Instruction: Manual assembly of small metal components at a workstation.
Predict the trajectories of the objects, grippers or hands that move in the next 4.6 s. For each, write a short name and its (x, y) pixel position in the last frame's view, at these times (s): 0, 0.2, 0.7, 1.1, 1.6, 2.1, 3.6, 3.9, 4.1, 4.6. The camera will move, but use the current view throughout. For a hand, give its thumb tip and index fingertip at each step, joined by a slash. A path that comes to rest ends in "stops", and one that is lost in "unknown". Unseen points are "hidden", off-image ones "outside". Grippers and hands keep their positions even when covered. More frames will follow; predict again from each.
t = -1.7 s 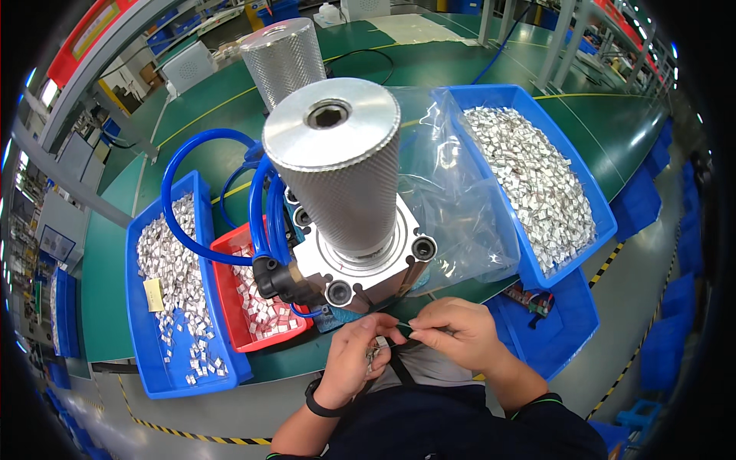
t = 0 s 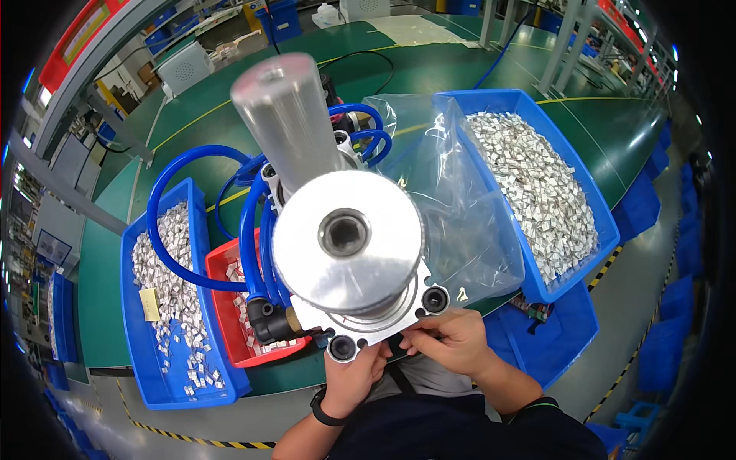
handful of small metal parts: hidden hidden hidden hidden (450, 408) (453, 400) hidden hidden hidden (407, 402)
small silver metal part: hidden hidden (405, 356) (431, 362) hidden hidden hidden hidden hidden hidden
right hand: (411, 334)/(406, 327) (412, 335)/(407, 328) (420, 360)/(414, 352) (449, 374)/(446, 362) (473, 413)/(472, 394) (492, 376)/(489, 360) (418, 340)/(410, 329) (419, 336)/(411, 326) (422, 339)/(415, 329) (446, 409)/(450, 386)

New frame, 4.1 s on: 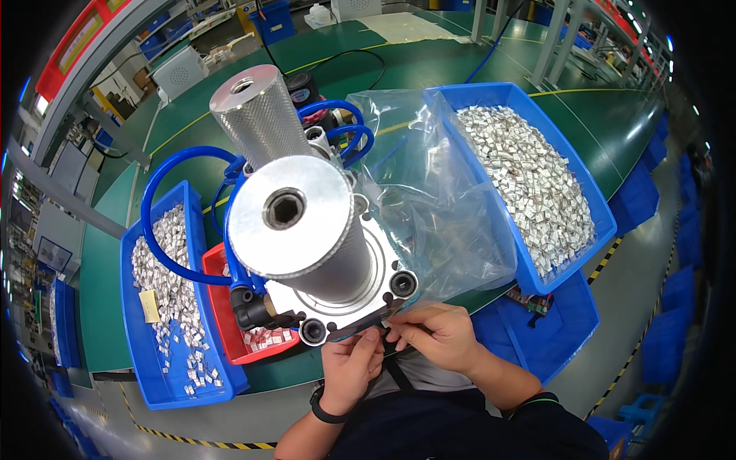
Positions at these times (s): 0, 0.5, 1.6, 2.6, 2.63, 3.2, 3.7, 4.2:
handful of small metal parts: hidden (386, 394) (346, 377) hidden hidden hidden hidden (364, 394)
small silver metal part: hidden hidden (384, 365) (376, 340) (376, 338) hidden hidden hidden
left hand: (370, 333)/(378, 336) (376, 355)/(406, 353) (374, 367)/(377, 362) (356, 338)/(368, 336) (355, 338)/(367, 335) (351, 329)/(362, 329) (355, 332)/(366, 331) (352, 350)/(385, 355)
right hand: (400, 329)/(392, 319) (424, 402)/(426, 377) (390, 357)/(392, 346) (388, 350)/(382, 341) (387, 347)/(382, 338) (386, 325)/(380, 315) (390, 328)/(384, 319) (487, 353)/(499, 328)

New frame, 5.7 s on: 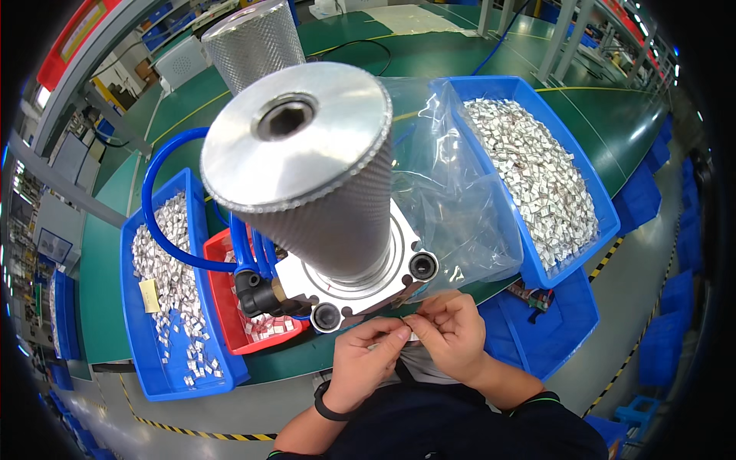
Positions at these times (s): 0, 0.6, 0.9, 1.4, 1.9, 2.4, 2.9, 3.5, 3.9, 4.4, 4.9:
handful of small metal parts: hidden hidden hidden hidden hidden hidden (397, 383) (382, 372) hidden hidden hidden
small silver metal part: (413, 336) (405, 337) (401, 331) (401, 325) (401, 320) (401, 315) hidden hidden hidden hidden hidden
left hand: (403, 333)/(405, 330) (391, 325)/(395, 328) (388, 322)/(392, 325) (373, 308)/(384, 316) (374, 307)/(384, 315) (379, 315)/(389, 320) (391, 337)/(423, 342) (377, 328)/(409, 332) (388, 333)/(396, 331) (374, 326)/(384, 326) (372, 318)/(384, 319)
right hand: (411, 320)/(428, 307) (411, 351)/(407, 341) (409, 342)/(405, 332) (405, 311)/(401, 298) (409, 307)/(404, 297) (417, 322)/(411, 313) (427, 388)/(427, 362) (415, 353)/(411, 342) (412, 341)/(406, 332) (408, 326)/(403, 315) (404, 315)/(401, 301)

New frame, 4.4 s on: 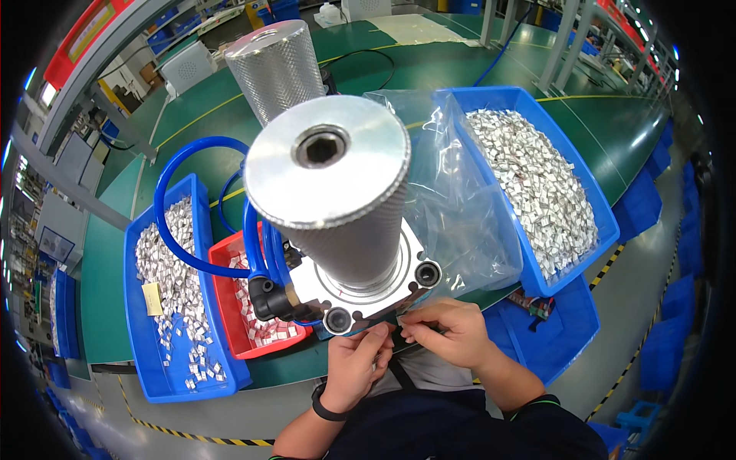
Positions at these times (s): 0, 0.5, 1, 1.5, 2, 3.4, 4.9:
handful of small metal parts: hidden hidden hidden hidden (430, 376) (507, 311) (427, 335)
small silver metal part: hidden hidden hidden hidden hidden (550, 278) (461, 320)
left hand: (379, 329)/(389, 330) (377, 322)/(388, 323) (378, 326)/(388, 325) (387, 333)/(392, 323) (430, 337)/(449, 333) (529, 299)/(526, 288) (450, 324)/(453, 317)
right hand: (411, 330)/(407, 319) (408, 320)/(405, 306) (410, 320)/(405, 313) (410, 347)/(403, 339) (470, 379)/(474, 349) (547, 291)/(555, 279) (464, 330)/(467, 322)

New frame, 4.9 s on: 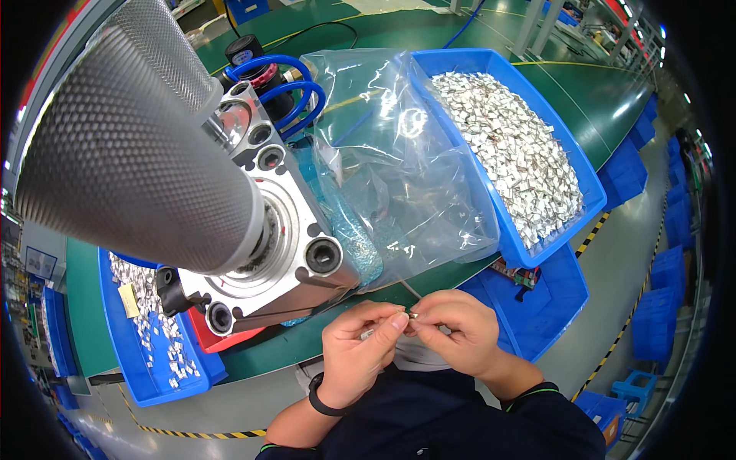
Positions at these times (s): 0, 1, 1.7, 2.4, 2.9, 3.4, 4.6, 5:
handful of small metal parts: (367, 335) hidden (331, 349) hidden hidden hidden hidden hidden
small silver metal part: (413, 315) (409, 339) (375, 334) (348, 335) (352, 340) (348, 334) hidden hidden
left hand: (397, 320)/(401, 311) (395, 325)/(402, 316) (363, 336)/(367, 335) (340, 341)/(344, 343) (343, 343)/(350, 343) (337, 339)/(347, 337) (311, 305)/(319, 304) (303, 302)/(311, 304)
right hand: (418, 326)/(420, 318) (423, 342)/(422, 332) (379, 336)/(371, 320) (355, 328)/(351, 328) (353, 333)/(353, 333) (352, 330)/(351, 325) (335, 303)/(331, 292) (329, 295)/(322, 285)

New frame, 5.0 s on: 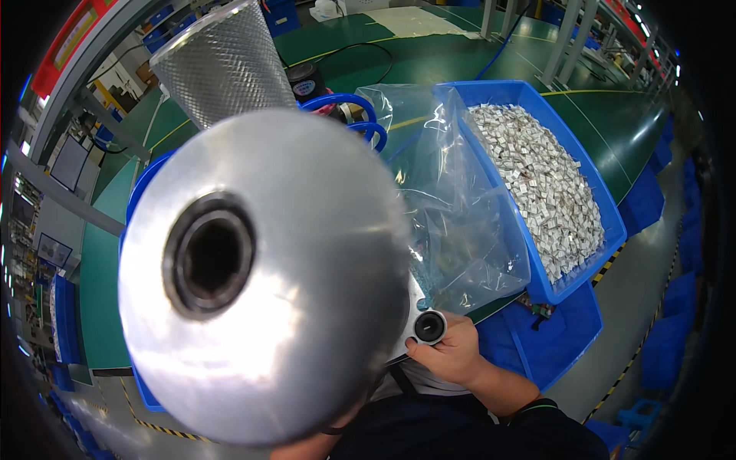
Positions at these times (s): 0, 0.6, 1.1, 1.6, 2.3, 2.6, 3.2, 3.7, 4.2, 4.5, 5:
left hand: (369, 342)/(374, 342) (366, 342)/(374, 346) (368, 352)/(377, 351) (389, 366)/(394, 362) (395, 374)/(397, 373) (394, 374)/(394, 373) (395, 374)/(394, 374) (399, 376)/(397, 375) (401, 377)/(403, 378) (404, 378)/(406, 379) (407, 379)/(409, 378)
right hand: (405, 340)/(399, 332) (404, 342)/(399, 334) (404, 358)/(398, 348) (402, 383)/(400, 369) (401, 364)/(396, 359) (399, 364)/(393, 359) (402, 365)/(396, 357) (405, 366)/(399, 359) (413, 366)/(406, 363) stops

